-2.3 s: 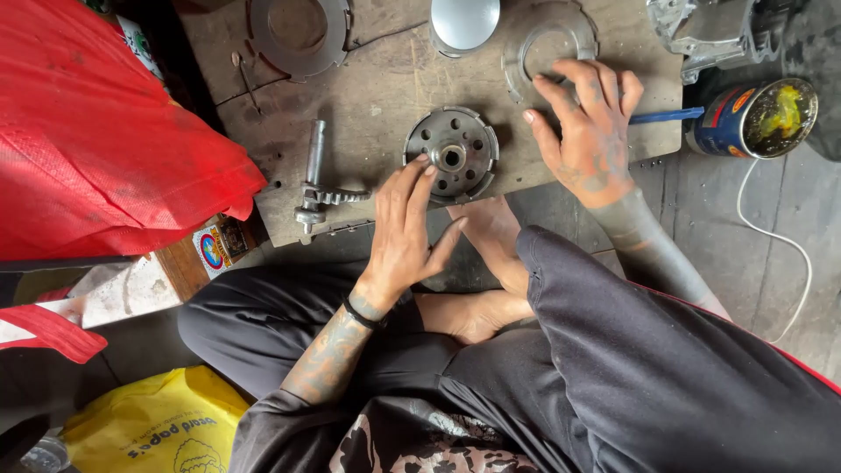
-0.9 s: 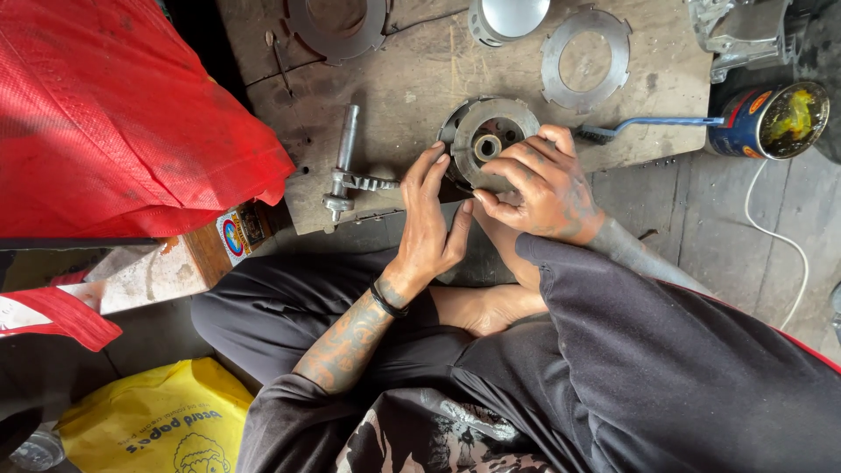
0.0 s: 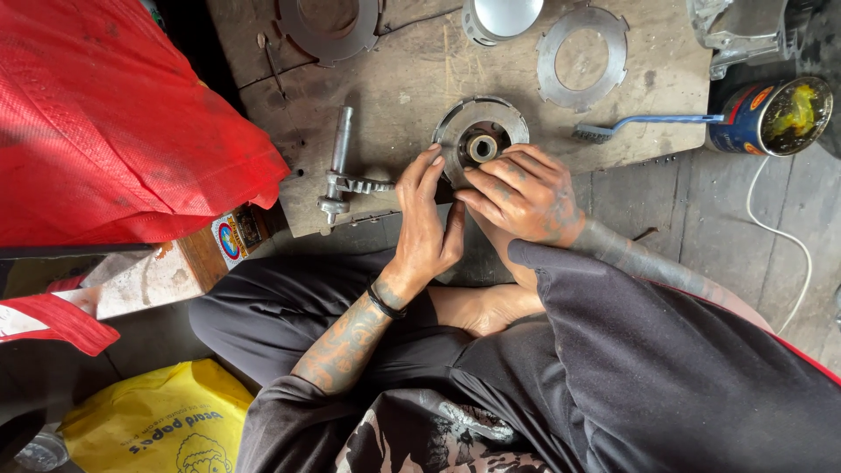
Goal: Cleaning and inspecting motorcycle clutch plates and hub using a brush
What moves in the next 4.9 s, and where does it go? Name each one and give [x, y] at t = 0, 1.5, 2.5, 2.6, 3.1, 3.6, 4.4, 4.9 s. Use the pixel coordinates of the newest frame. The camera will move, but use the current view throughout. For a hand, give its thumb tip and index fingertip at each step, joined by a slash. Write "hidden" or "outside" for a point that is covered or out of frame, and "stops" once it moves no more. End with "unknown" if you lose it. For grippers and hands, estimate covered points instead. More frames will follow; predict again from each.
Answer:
rusty brown clutch plate: [328, 13] [328, 13] [328, 13] [328, 13] [328, 13] [328, 13] [328, 13] [356, 17]
left hand: [462, 197]/[445, 157] [461, 197]/[447, 158] [455, 199]/[448, 156] [454, 198]/[449, 156] [451, 198]/[445, 159] [441, 201]/[458, 179] [467, 235]/[485, 212] [363, 70]/outside
right hand: [462, 186]/[467, 170] [459, 192]/[461, 187] [481, 189]/[472, 176] [480, 189]/[472, 176] [483, 187]/[474, 179] [493, 189]/[480, 183] [563, 108]/[576, 75] [572, 108]/[581, 79]

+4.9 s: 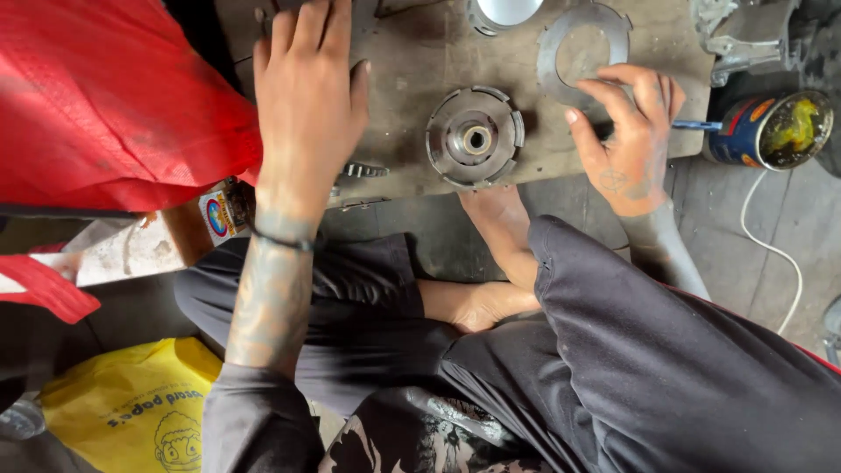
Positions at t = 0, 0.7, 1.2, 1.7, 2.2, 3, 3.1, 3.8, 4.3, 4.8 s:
rusty brown clutch plate: [357, 16] [341, 21] [374, 43] [371, 33] [353, 32] [366, 43] stops
grooved grey clutch friction plate: hidden hidden hidden hidden hidden hidden hidden [472, 149] [494, 183] [495, 158]
left hand: [362, 67]/outside [346, 45]/outside [396, 93]/[383, 69] [383, 74]/[394, 31] [315, 0]/outside outside outside/[253, 2] [433, 178]/[420, 133] [459, 212]/[447, 164] [451, 206]/[443, 157]
right hand: [567, 115]/[577, 86] [587, 120]/[597, 89] [588, 117]/[600, 88] [590, 114]/[601, 85] [591, 113]/[603, 84] [589, 111]/[601, 85] [590, 111]/[601, 84] [569, 160]/[573, 119] [541, 177]/[533, 148] [543, 152]/[538, 127]

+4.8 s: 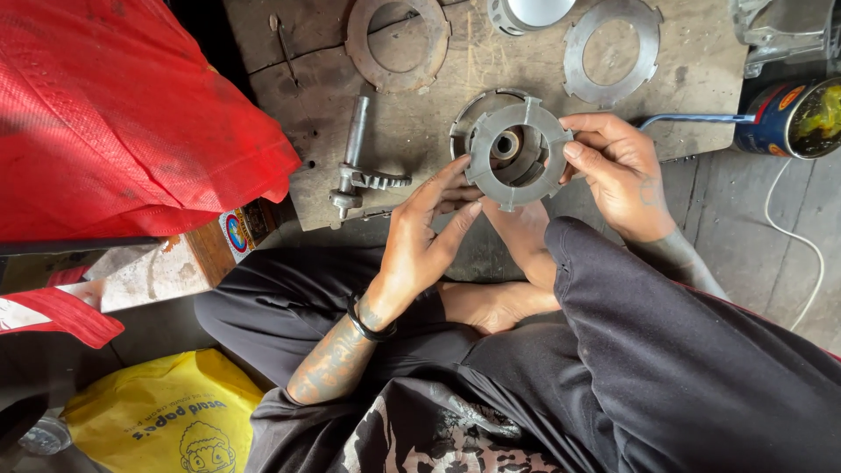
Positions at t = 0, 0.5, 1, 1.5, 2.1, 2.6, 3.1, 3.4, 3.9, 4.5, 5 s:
grooved grey clutch friction plate: [518, 154] [521, 147] [617, 91] [613, 95] [500, 148] [493, 141] stops
left hand: [474, 205]/[465, 154] [469, 204]/[457, 152] [472, 206]/[463, 160] [473, 194]/[467, 155] [466, 186]/[448, 137] [479, 205]/[460, 150] [487, 217]/[475, 168] [489, 219]/[480, 170] [492, 223]/[483, 178] [491, 221]/[477, 174] [489, 216]/[477, 172]
right hand: [567, 146]/[562, 119] [576, 147]/[573, 120] [675, 107]/[680, 78] [671, 115]/[678, 87] [551, 168]/[551, 146] [542, 174]/[548, 152] [542, 178]/[549, 156] [542, 176]/[548, 154] [549, 173]/[556, 152] [537, 173]/[543, 151] [545, 173]/[547, 146]

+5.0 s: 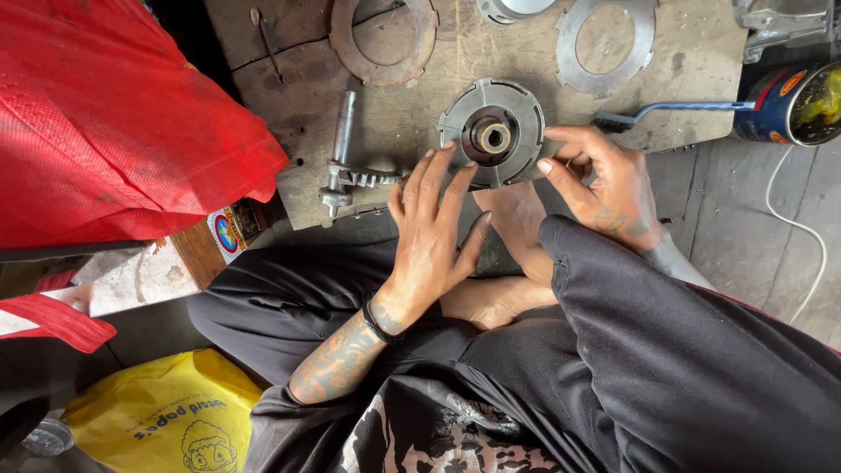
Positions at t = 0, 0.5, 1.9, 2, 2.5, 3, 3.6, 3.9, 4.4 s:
left hand: [488, 210]/[475, 165] [492, 216]/[477, 166] [485, 222]/[466, 164] [485, 221]/[466, 165] [489, 231]/[478, 176] [483, 228]/[454, 174] [484, 227]/[452, 164] [484, 226]/[452, 162] [479, 222]/[453, 161]
right hand: [544, 163]/[546, 136] [537, 162]/[542, 130] [504, 118]/[509, 86] [500, 114]/[509, 86] [487, 107]/[489, 87] [484, 111]/[482, 70] [480, 113]/[480, 73] [486, 112]/[485, 74] [484, 110]/[488, 73]

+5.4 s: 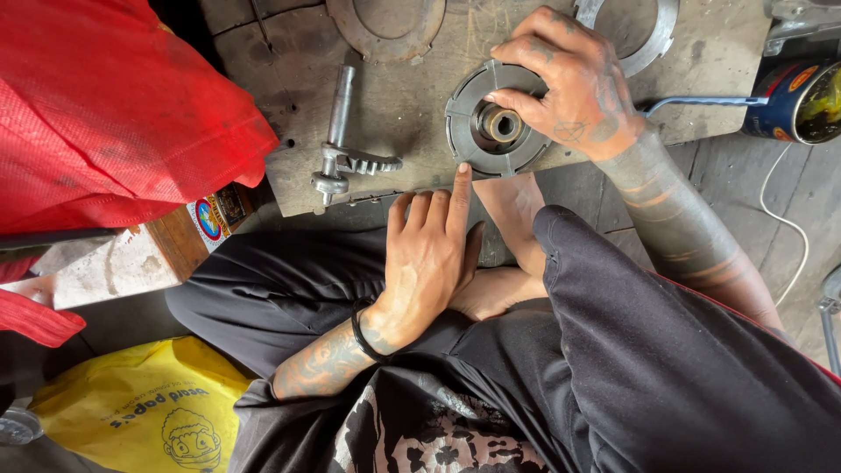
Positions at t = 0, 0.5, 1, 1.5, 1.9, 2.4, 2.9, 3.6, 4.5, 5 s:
slotted round clutch hub: [502, 122] [502, 124] [503, 129] [503, 127] [513, 124] [528, 123] [521, 123] [524, 124] stops
grooved grey clutch friction plate: [501, 120] [500, 122] [502, 127] [503, 124] [513, 122] [528, 122] [521, 120] [524, 121] stops
left hand: [477, 225]/[459, 162] [468, 208]/[459, 162] [473, 202]/[451, 151] [490, 194]/[464, 132] [502, 186]/[484, 107] [507, 193]/[480, 135] [494, 134]/[475, 86] [496, 123]/[477, 94] stops
right hand: [497, 99]/[499, 59] [506, 102]/[499, 53] [538, 103]/[529, 61] [530, 112]/[535, 70] [539, 132]/[564, 76] [545, 104]/[550, 45] [550, 100]/[563, 78] [551, 97]/[560, 73] [547, 102]/[574, 83] [550, 149]/[590, 68]

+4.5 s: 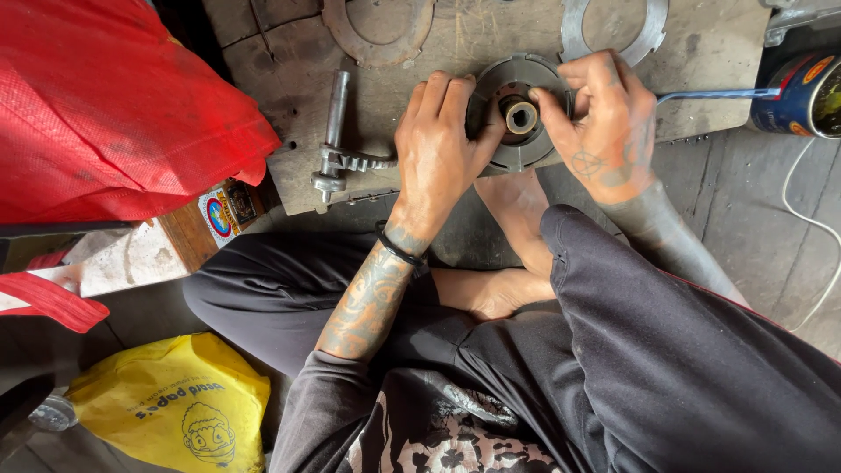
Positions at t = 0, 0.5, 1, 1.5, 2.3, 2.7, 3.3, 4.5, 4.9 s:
left hand: [491, 113]/[471, 86] [494, 110]/[473, 83] [499, 111]/[475, 81] [482, 169]/[454, 99] [484, 182]/[477, 169] [474, 181]/[458, 161] [473, 179]/[459, 150] [471, 167]/[471, 162] [469, 166]/[469, 162]
right hand: [543, 94]/[568, 74] [546, 139]/[582, 58] [534, 163]/[565, 64] [515, 171]/[549, 81] [498, 176]/[490, 146] [487, 178]/[503, 136] [497, 178]/[512, 154] [506, 164]/[513, 153] [501, 165]/[513, 152]

